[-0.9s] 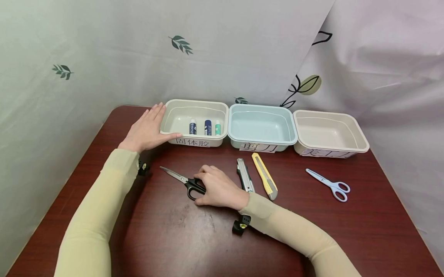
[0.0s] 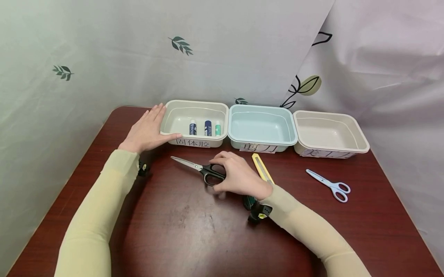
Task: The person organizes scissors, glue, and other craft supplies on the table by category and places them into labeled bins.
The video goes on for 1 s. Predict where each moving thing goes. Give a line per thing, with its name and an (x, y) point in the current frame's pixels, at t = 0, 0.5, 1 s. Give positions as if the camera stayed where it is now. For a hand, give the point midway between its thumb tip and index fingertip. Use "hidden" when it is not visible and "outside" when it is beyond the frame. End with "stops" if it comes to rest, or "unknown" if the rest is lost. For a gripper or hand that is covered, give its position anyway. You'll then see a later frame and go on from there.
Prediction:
black-handled scissors: (201, 169) (217, 156) hidden
right hand: (208, 176) (224, 162) unknown

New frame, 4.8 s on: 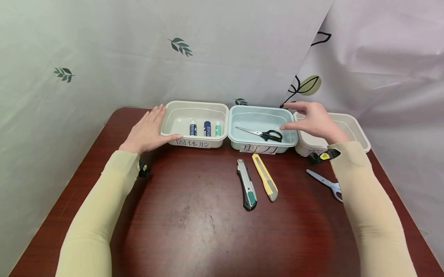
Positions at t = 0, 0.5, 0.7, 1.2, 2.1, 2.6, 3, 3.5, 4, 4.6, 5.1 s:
right hand: (282, 117) (294, 124) (299, 128) (311, 142) (333, 167) (341, 180) (340, 188) (340, 191) (340, 191) (340, 192) (339, 189)

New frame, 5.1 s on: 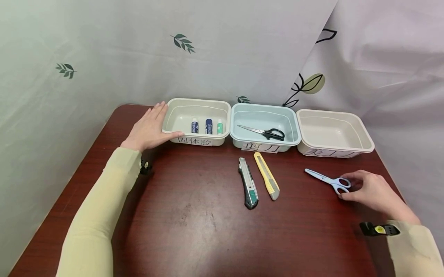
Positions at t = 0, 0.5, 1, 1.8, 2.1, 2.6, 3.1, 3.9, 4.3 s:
light blue scissors: (331, 182) (325, 177) (318, 172) (306, 156) (302, 150) (300, 133) (291, 116) (270, 117) (263, 124)
right hand: (341, 189) (335, 184) (328, 179) (316, 163) (311, 156) (308, 139) (299, 121) (278, 120) (271, 126)

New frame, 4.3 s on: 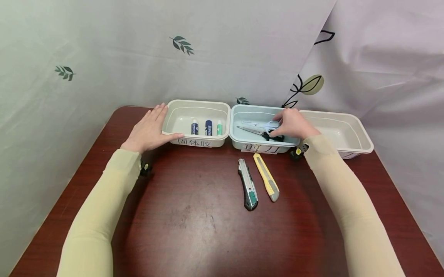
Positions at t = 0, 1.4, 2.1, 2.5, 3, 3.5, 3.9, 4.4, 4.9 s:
right hand: (271, 127) (278, 116) (284, 119) (286, 129) (281, 148) (274, 166) (269, 178) (263, 181) (271, 179)

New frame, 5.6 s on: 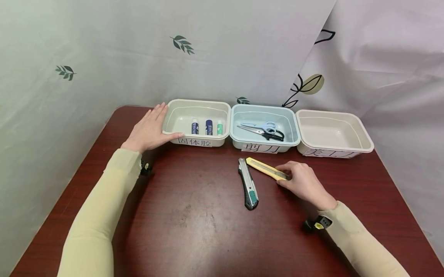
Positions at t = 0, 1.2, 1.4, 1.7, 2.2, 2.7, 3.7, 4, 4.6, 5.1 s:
yellow utility knife: (268, 170) (302, 140) (315, 132) (329, 122) (338, 111) (337, 117) (321, 131) (324, 136) stops
right hand: (276, 176) (311, 148) (323, 141) (339, 130) (349, 119) (348, 123) (332, 134) (332, 132) (340, 121) (343, 115)

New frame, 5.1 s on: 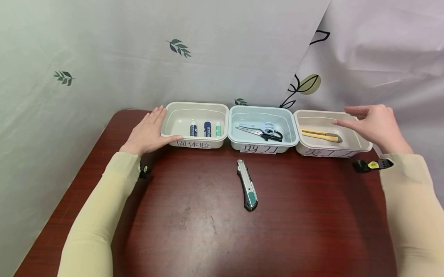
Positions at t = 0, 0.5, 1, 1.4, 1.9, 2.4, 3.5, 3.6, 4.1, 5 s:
silver and green utility knife: (247, 185) (247, 185) (247, 185) (247, 185) (247, 185) (247, 185) (240, 180) (239, 180) (240, 180) (257, 164)
right hand: (340, 114) (329, 116) (305, 122) (283, 135) (260, 157) (247, 178) (236, 186) (237, 185) (240, 186) (260, 168)

